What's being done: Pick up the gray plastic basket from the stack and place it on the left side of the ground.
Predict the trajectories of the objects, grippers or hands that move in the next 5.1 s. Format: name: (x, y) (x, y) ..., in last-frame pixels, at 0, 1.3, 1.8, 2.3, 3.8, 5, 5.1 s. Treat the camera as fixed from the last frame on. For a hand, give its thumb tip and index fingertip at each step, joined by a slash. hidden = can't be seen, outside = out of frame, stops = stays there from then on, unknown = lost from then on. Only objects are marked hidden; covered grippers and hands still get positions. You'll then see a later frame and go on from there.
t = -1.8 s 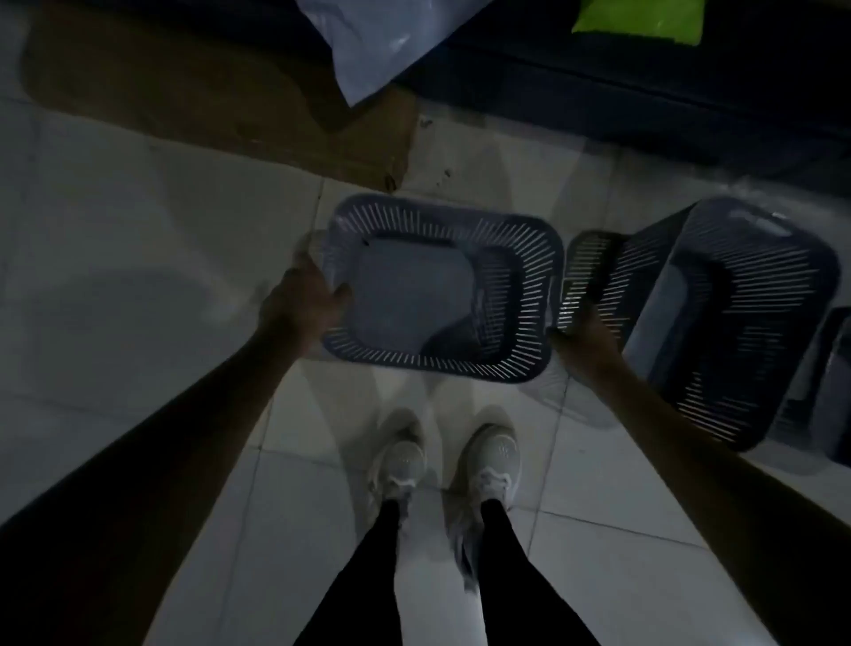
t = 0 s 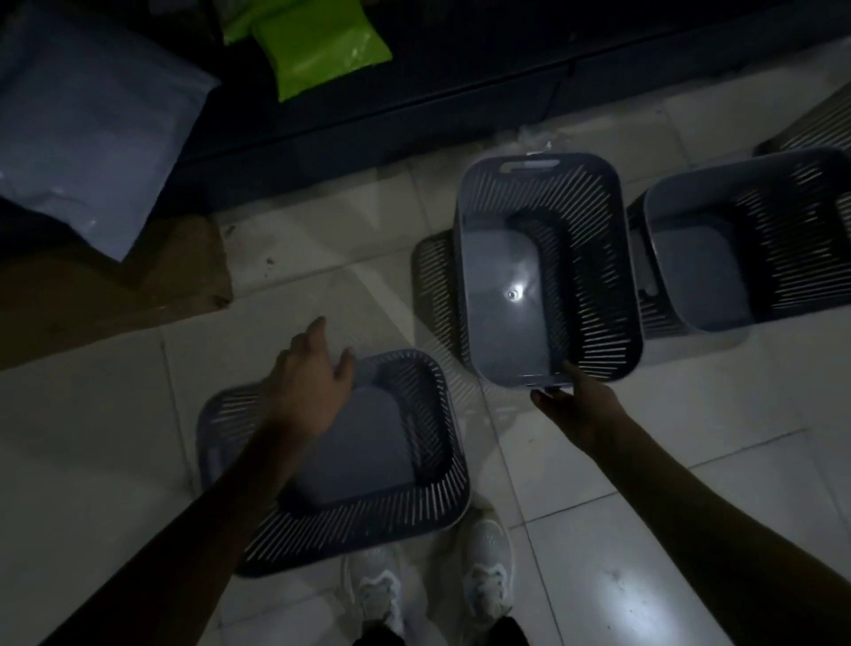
gray slotted plastic basket: (545, 270) (527, 262) (424, 402) (213, 577) (330, 481) (340, 456) (340, 456)
left hand: (349, 348)/(316, 315) (408, 265)/(406, 268) (80, 288)/(113, 307) outside (123, 539)/(136, 534) (215, 513)/(188, 468) (239, 502)/(219, 461)
right hand: (559, 366)/(553, 370) (668, 338)/(654, 323) (704, 374)/(677, 340) (477, 531)/(435, 431) (454, 457)/(451, 379) (442, 436)/(485, 379) (481, 432)/(520, 379)

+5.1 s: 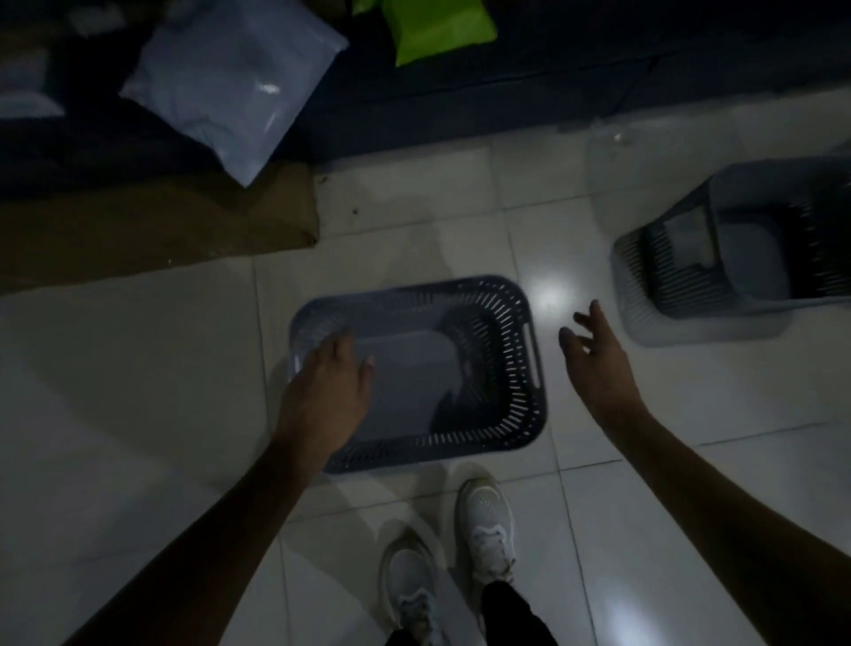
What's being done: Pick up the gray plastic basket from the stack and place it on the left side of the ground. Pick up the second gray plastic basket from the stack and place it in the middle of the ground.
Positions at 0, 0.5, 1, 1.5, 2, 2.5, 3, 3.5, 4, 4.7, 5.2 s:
gray slotted plastic basket: (765, 237) (765, 237) (765, 237) (755, 248) (741, 260) (789, 197) (644, 263) (452, 396) (391, 355) (420, 360) (417, 377)
left hand: (367, 359)/(347, 332) (761, 270)/(711, 242) outside/(810, 189) (759, 201)/(717, 196) (721, 234)/(703, 210) (764, 165)/(739, 149) (578, 316)/(533, 310) (211, 569)/(155, 527) (133, 405)/(96, 340) (202, 387)/(181, 329) (198, 394)/(183, 336)
right hand: (563, 328)/(596, 296) outside outside outside outside outside outside/(845, 128) (639, 334)/(609, 274) (544, 325)/(550, 236) (580, 337)/(580, 276) (570, 353)/(585, 268)

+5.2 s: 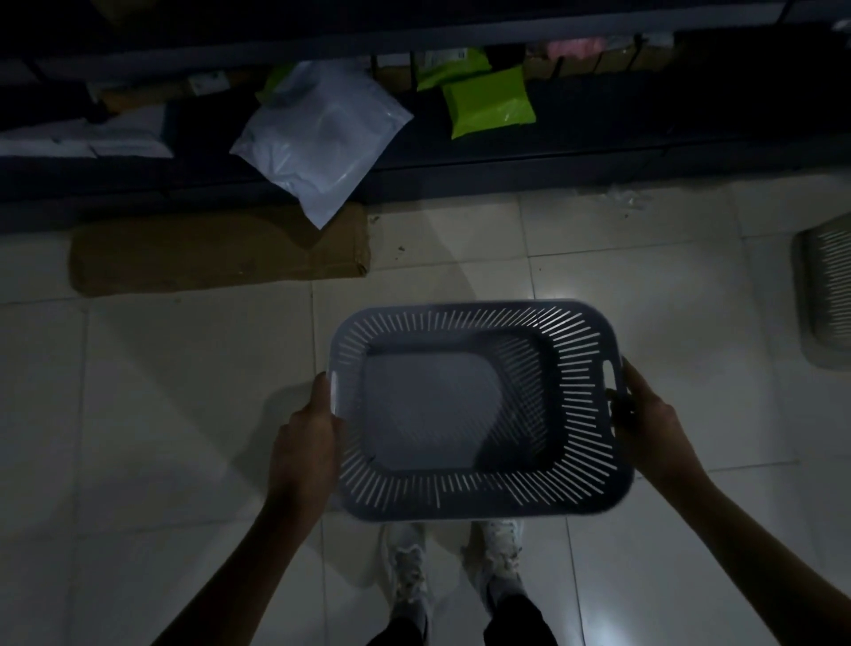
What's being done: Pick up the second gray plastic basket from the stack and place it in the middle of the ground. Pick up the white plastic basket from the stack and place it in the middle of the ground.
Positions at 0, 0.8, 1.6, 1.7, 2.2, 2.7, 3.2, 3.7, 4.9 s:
gray slotted plastic basket: (479, 410) (471, 402) (464, 401) (463, 400) (435, 388) stops
white slotted plastic basket: (827, 282) (827, 282) (827, 282) (827, 282) (827, 282) (827, 282) (827, 282) (827, 282) (841, 307)
left hand: (333, 414)/(323, 370) (343, 408)/(339, 375) (346, 405)/(334, 375) (354, 408)/(336, 375) (463, 399)/(438, 343) outside outside outside outside
right hand: (598, 408)/(613, 348) (569, 404)/(593, 344) (553, 432)/(567, 361) (549, 432)/(563, 361) (648, 411)/(685, 360) outside outside outside outside

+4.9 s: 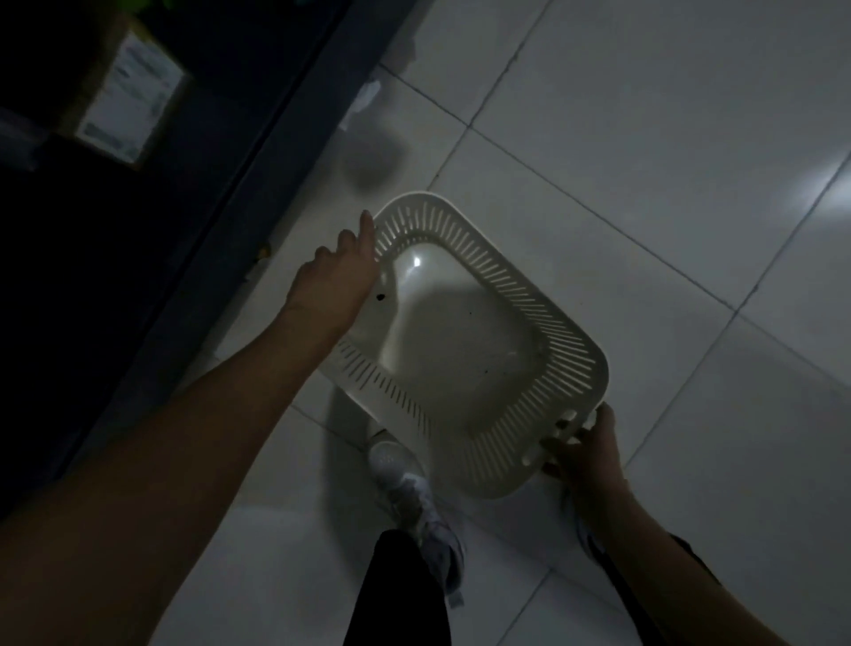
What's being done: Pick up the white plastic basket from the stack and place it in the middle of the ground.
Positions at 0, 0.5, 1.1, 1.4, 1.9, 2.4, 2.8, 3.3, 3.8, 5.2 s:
white slotted plastic basket: (459, 344) (467, 348) (490, 321) (496, 352) hidden hidden hidden hidden hidden outside
left hand: (337, 273)/(362, 210) (318, 294)/(342, 230) (213, 403)/(141, 305) outside unknown
right hand: (548, 442)/(573, 401) (574, 429)/(606, 378) (749, 287)/(767, 151) outside unknown

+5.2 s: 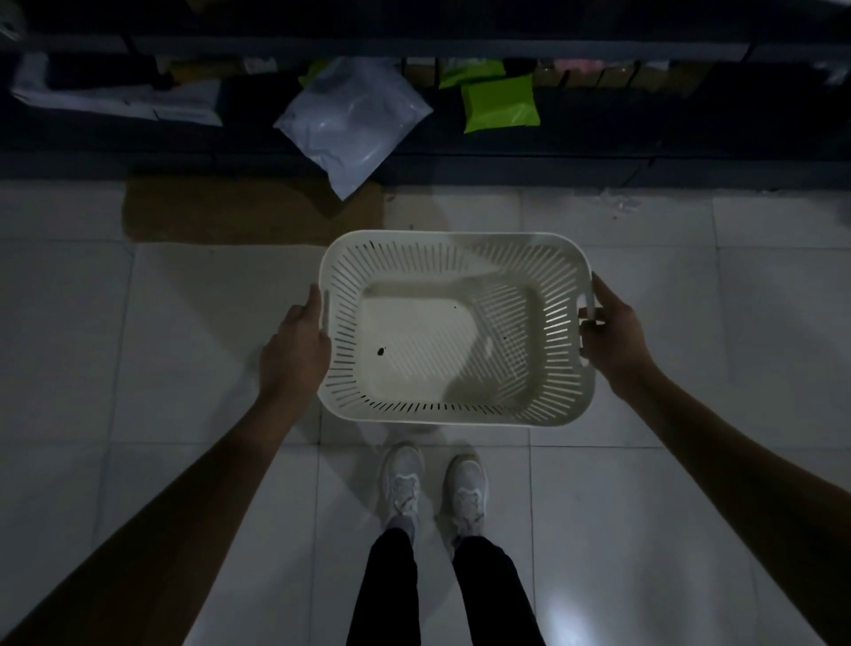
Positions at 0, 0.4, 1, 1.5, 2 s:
white slotted plastic basket: (456, 328) (454, 341) (449, 349) stops
left hand: (323, 327)/(311, 281) (336, 337)/(329, 297) (351, 356)/(345, 318) (381, 347)/(367, 309) (383, 350)/(372, 312)
right hand: (585, 325)/(577, 270) (564, 343)/(555, 296) (530, 358)/(554, 309) (512, 355)/(537, 324) (512, 357)/(531, 327)

